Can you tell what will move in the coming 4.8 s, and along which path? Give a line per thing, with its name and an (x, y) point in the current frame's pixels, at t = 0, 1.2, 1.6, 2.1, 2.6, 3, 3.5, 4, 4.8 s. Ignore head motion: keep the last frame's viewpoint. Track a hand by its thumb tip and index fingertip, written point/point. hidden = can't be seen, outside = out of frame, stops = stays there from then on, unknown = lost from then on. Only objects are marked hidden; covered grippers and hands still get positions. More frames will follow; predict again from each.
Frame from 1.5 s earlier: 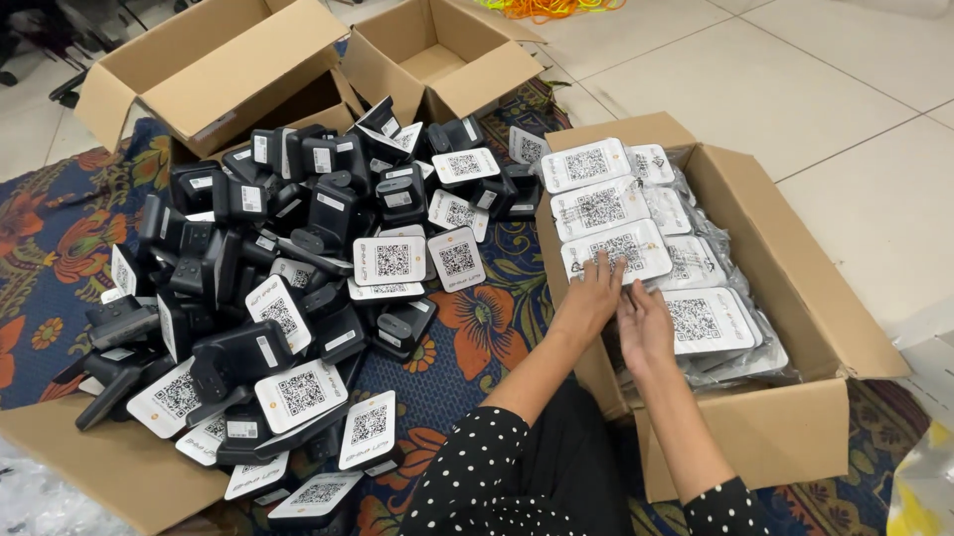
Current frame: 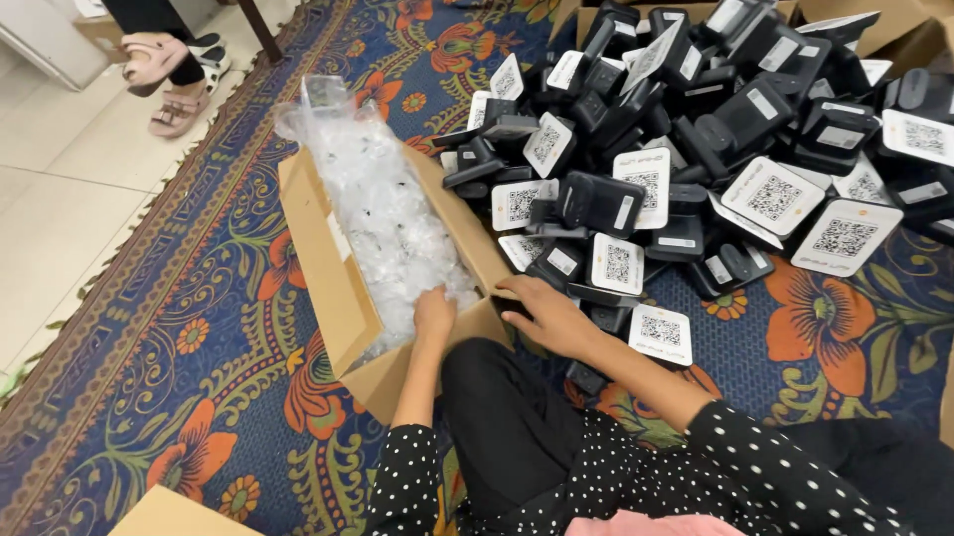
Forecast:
clear plastic bag: hidden (645, 289) (686, 373) (611, 275) (632, 294) (641, 284) (627, 274) (632, 276) (746, 296)
black speaker with white QR code face: (660, 333) (660, 333) (660, 333) (660, 333) (660, 333) (660, 333) (656, 339) (669, 402) (786, 368)
left hand: (455, 301)/(437, 280) (672, 359)/(688, 340) (649, 320)/(642, 289) (589, 293)/(586, 291) (604, 298)/(589, 286) (684, 353)/(662, 299) (638, 317)/(643, 310) (649, 324)/(644, 318) (784, 334)/(789, 325)
right hand: (506, 313)/(504, 283) (694, 341)/(688, 322) (706, 345)/(689, 343) (665, 347)/(658, 323) (700, 341)/(685, 348) (716, 328)/(702, 328) (648, 338)/(665, 309) (686, 383)/(679, 387) (838, 381)/(806, 362)

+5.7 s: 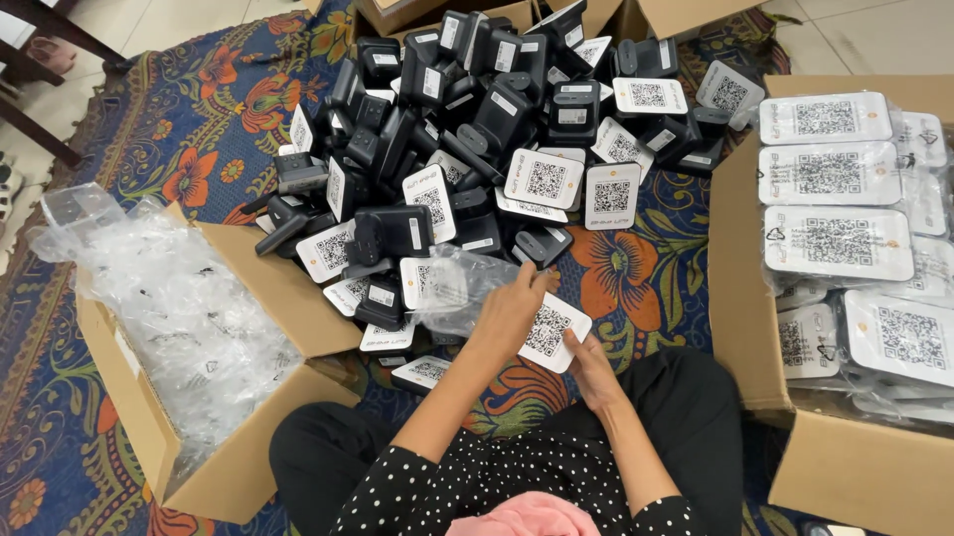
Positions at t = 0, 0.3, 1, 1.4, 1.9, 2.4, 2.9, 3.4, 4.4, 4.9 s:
clear plastic bag: (470, 290) (506, 268) (530, 318) (525, 364) (518, 360) (546, 373) (543, 352) (788, 297) (828, 274) (842, 294)
black speaker with white QR code face: (550, 331) (552, 304) (525, 310) (521, 380) (518, 376) (543, 382) (544, 353) (806, 297) (849, 266) (853, 294)
left hand: (537, 296)/(543, 276) (564, 344)/(570, 326) (610, 371)/(636, 346) (516, 321)/(522, 314) (469, 314)/(472, 307) (552, 354)/(551, 332) (542, 323)/(520, 326) (805, 263)/(778, 206) (787, 324)/(819, 280) (729, 326)/(761, 290)
right hand: (570, 330)/(557, 321) (582, 327)/(570, 320) (570, 352)/(558, 327) (550, 351)/(526, 346) (531, 365)/(518, 345) (561, 343)/(565, 331) (562, 334)/(563, 317) (808, 287)/(806, 270) (843, 273)/(855, 247) (785, 283)/(800, 259)

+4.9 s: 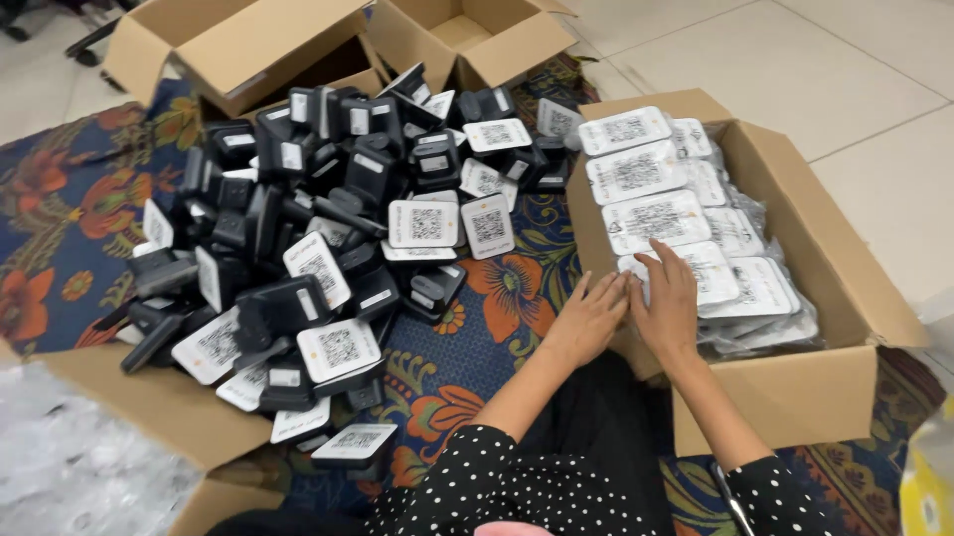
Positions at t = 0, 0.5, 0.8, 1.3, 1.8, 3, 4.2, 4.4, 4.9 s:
clear plastic bag: hidden hidden hidden hidden (137, 479) (303, 414) (333, 361) (322, 353) (320, 365)
left hand: (609, 323)/(624, 287) (237, 417)/(213, 391) (149, 515)/(102, 527) (164, 486)/(154, 486) (134, 490)/(110, 476) (233, 405)/(237, 388) (327, 390)/(325, 388) (306, 388)/(299, 394) (307, 391)/(306, 388)
right hand: (636, 278)/(641, 256) (302, 457)/(284, 430) outside/(129, 517) (182, 523)/(151, 504) (190, 512)/(165, 499) (304, 410)/(309, 383) (339, 378)/(348, 340) (349, 349)/(355, 322) (350, 348)/(351, 335)

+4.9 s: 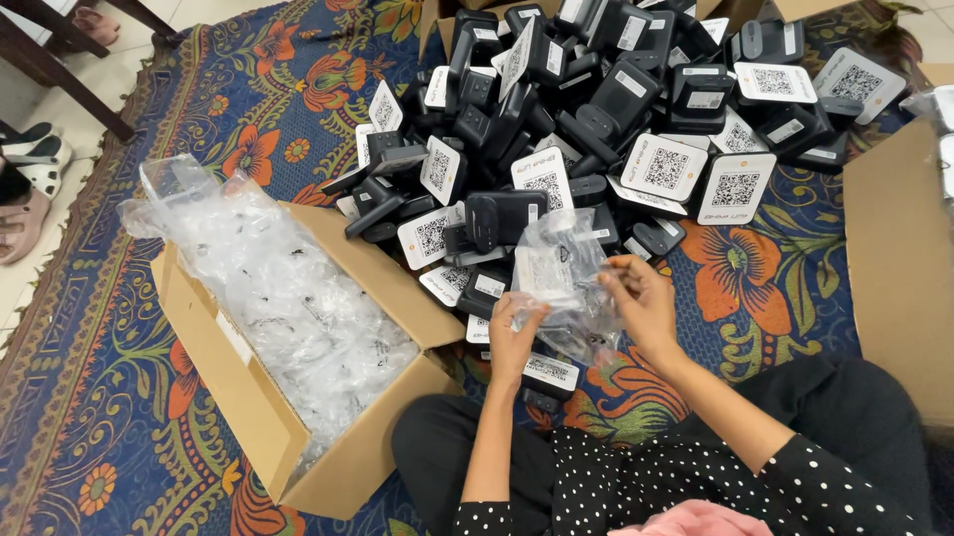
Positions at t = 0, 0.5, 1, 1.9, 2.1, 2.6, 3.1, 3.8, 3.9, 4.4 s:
clear plastic bag: (563, 286) (514, 274) (514, 274) (490, 270) (483, 270) (499, 279) (521, 289) (658, 311) (709, 322) (742, 285)
black speaker with white QR code face: (541, 274) (541, 274) (541, 274) (541, 274) (541, 274) (585, 326) (633, 338) (738, 340) (737, 339) (726, 336)
left hand: (544, 308)/(541, 305) (483, 299)/(494, 298) (488, 302)/(499, 292) (517, 318)/(512, 300) (514, 310)/(509, 303) (551, 339)/(563, 335) (566, 346)/(570, 348) (686, 321)/(716, 295) (692, 313)/(734, 286) (709, 299)/(753, 270)
right hand: (602, 279)/(603, 265) (610, 278)/(600, 269) (578, 315)/(575, 304) (577, 296)/(572, 282) (550, 325)/(562, 302) (617, 326)/(610, 327) (656, 368)/(646, 362) (777, 366)/(753, 326) (777, 362)/(759, 327) (769, 352)/(757, 331)

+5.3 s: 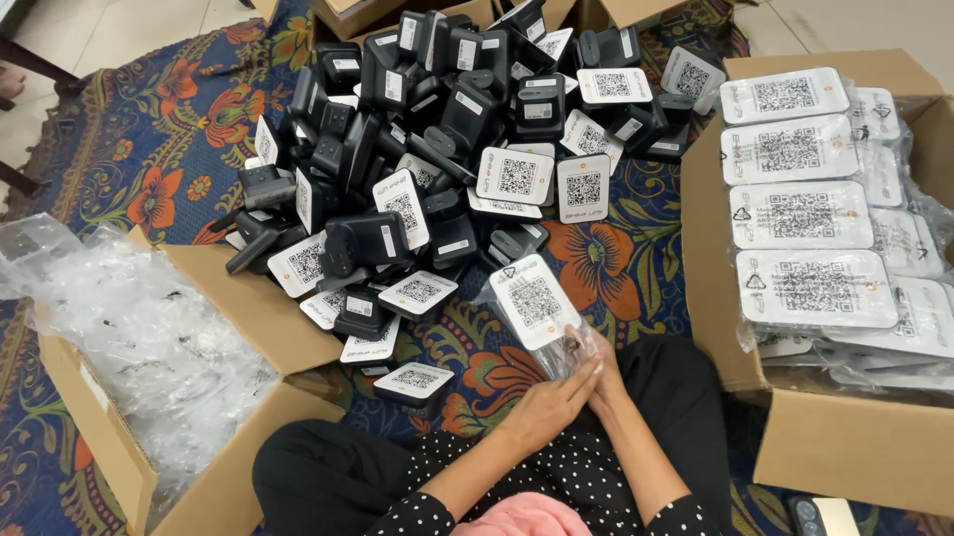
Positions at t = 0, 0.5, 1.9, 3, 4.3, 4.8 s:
clear plastic bag: (540, 313) (516, 331) (499, 359) (529, 355) outside (932, 72)
black speaker with white QR code face: (534, 301) (494, 332) (496, 364) (529, 357) outside (947, 49)
left hand: (570, 399)/(594, 367) (567, 364)/(596, 337) (490, 321)/(485, 321) (512, 313)/(507, 300) (864, 100)/(839, 58) (849, 114)/(828, 76)
right hand: (567, 328)/(559, 318) (564, 316)/(547, 307) (505, 359)/(507, 326) (544, 321)/(546, 322) (908, 45)/(915, 65) (843, 51)/(855, 34)

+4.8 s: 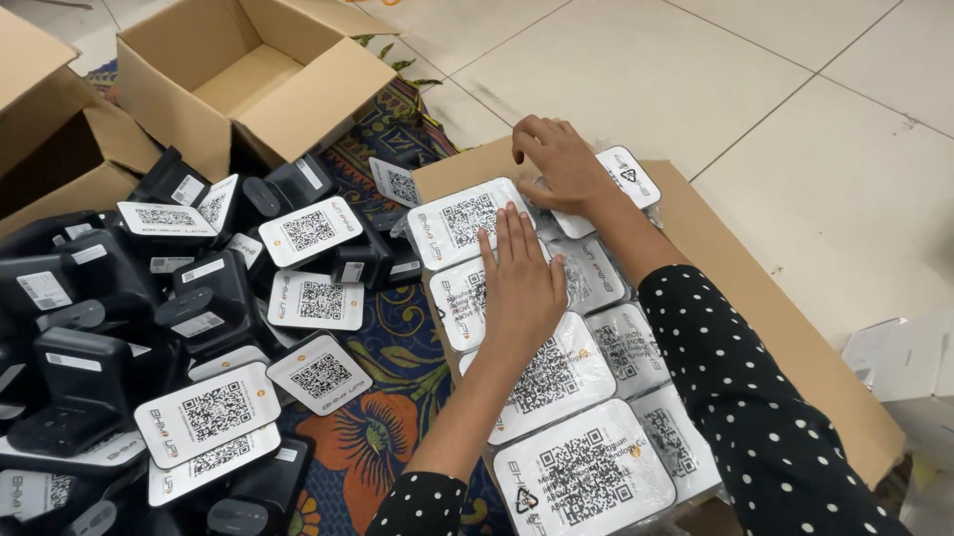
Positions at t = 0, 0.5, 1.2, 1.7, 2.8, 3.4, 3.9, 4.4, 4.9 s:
left hand: (559, 257)/(520, 216) (570, 261)/(558, 217) outside outside outside outside outside outside outside
right hand: (522, 183)/(524, 162) (532, 211)/(537, 190) outside outside outside outside outside outside outside

